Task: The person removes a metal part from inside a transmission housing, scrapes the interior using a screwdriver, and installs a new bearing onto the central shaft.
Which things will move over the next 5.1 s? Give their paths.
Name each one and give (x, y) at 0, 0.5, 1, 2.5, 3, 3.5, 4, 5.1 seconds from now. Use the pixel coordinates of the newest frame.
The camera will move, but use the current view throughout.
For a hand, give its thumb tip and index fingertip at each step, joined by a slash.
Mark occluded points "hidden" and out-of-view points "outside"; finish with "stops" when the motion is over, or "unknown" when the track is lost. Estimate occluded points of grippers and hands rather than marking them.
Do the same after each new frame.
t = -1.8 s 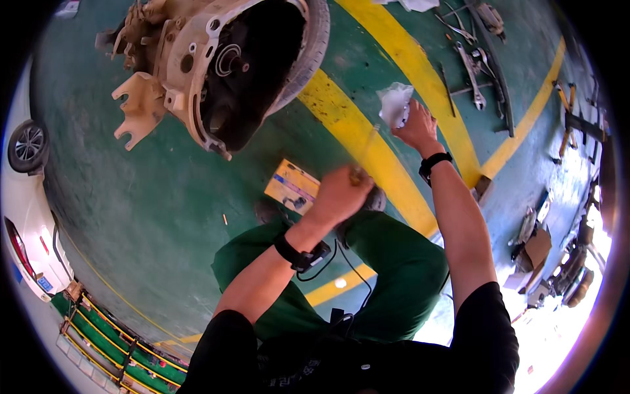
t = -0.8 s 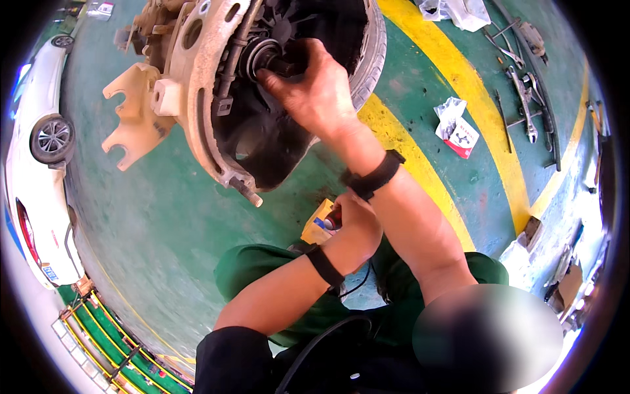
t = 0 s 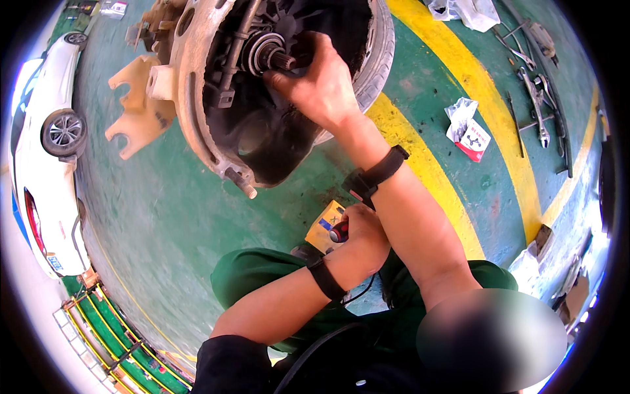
screwdriver with red and black handle: (341, 230) (340, 233) (337, 237) (342, 243) stops
right hand: (270, 76)/(300, 39) (255, 79)/(290, 48) (260, 57)/(293, 49) (262, 69)/(285, 37) (261, 67)/(282, 41) (262, 67)/(283, 41) (259, 69)/(282, 44) (276, 81)/(291, 42)

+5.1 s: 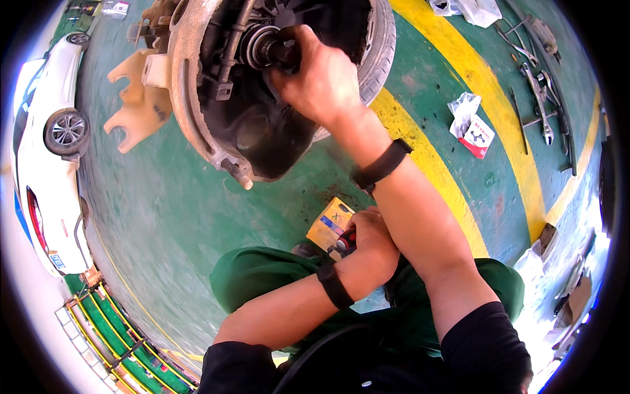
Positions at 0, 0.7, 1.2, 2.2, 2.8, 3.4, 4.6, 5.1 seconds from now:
right hand: (275, 75)/(290, 35) (265, 67)/(288, 41) (263, 74)/(296, 53) (247, 75)/(282, 35) (247, 76)/(283, 30) stops

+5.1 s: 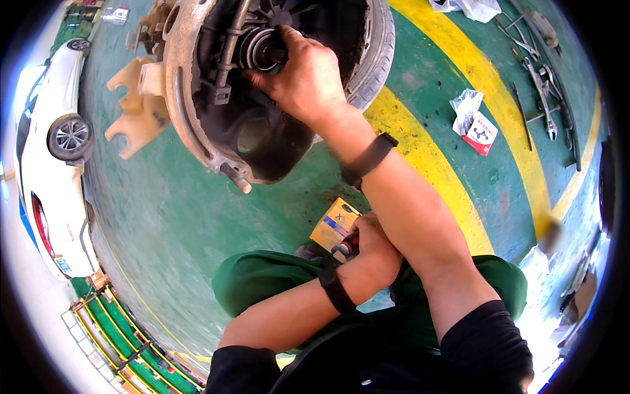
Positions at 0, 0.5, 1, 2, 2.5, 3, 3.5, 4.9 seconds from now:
screwdriver with red and black handle: (349, 245) (351, 244) (350, 244) (352, 243) (353, 244) (353, 243) (355, 242) (328, 246)
left hand: (383, 241)/(382, 230) (382, 242)/(381, 232) (381, 241)/(379, 231) (383, 246)/(382, 234) (383, 244)/(379, 231) (381, 244)/(377, 230) (380, 245)/(377, 231) (388, 234)/(390, 211)
right hand: (249, 76)/(283, 28) (256, 79)/(287, 29) (261, 72)/(289, 28) (270, 74)/(275, 34) (296, 66)/(282, 32) (300, 64)/(291, 35) (300, 68)/(302, 52) (268, 83)/(276, 55)

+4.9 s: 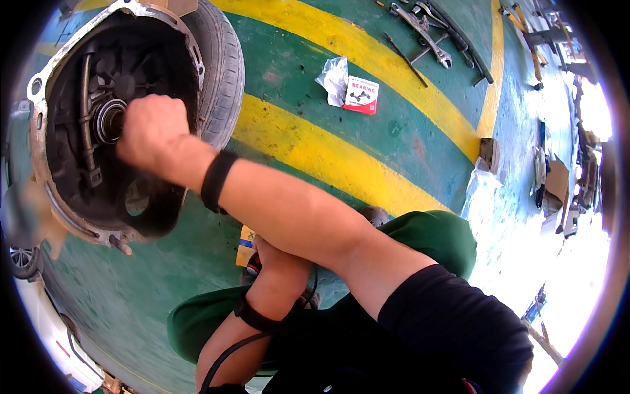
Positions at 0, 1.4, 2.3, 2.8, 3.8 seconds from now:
screwdriver with red and black handle: (255, 264) (272, 258) stops
left hand: (305, 229)/(298, 207) (301, 244)/(297, 234) stops
right hand: (134, 144)/(134, 115) (120, 131)/(142, 100) (120, 132)/(133, 100) (122, 133)/(134, 103) (120, 132)/(128, 101)

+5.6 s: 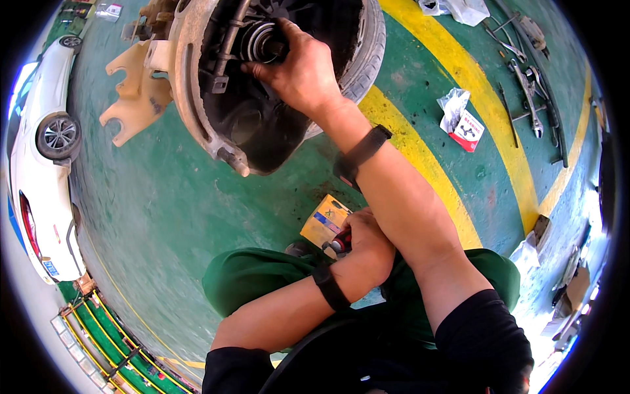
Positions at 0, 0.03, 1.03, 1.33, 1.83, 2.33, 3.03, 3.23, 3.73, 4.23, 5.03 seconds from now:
screwdriver with red and black handle: (342, 241) (341, 241) (344, 241) (344, 240) (346, 241) (347, 240) (348, 239) (350, 239) (355, 237) (355, 236) (348, 239)
right hand: (248, 71)/(282, 21) (247, 70)/(280, 23) (248, 69)/(279, 23) (249, 70)/(283, 20) (257, 64)/(291, 25) (267, 57)/(284, 34) (289, 29)/(293, 35) (301, 32)/(299, 31) (305, 52)/(277, 31) (303, 55)/(280, 33) (246, 68)/(280, 25)

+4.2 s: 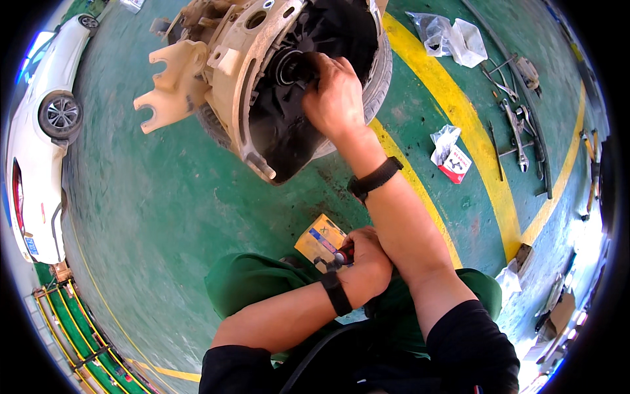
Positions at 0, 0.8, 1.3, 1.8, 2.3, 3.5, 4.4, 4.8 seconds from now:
right hand: (320, 84)/(303, 60) (268, 87)/(302, 53) (279, 90)/(310, 55) (276, 90)/(295, 59) (291, 81)/(286, 71) (300, 75)/(289, 71) (298, 75)/(289, 67) (294, 86)/(319, 49)

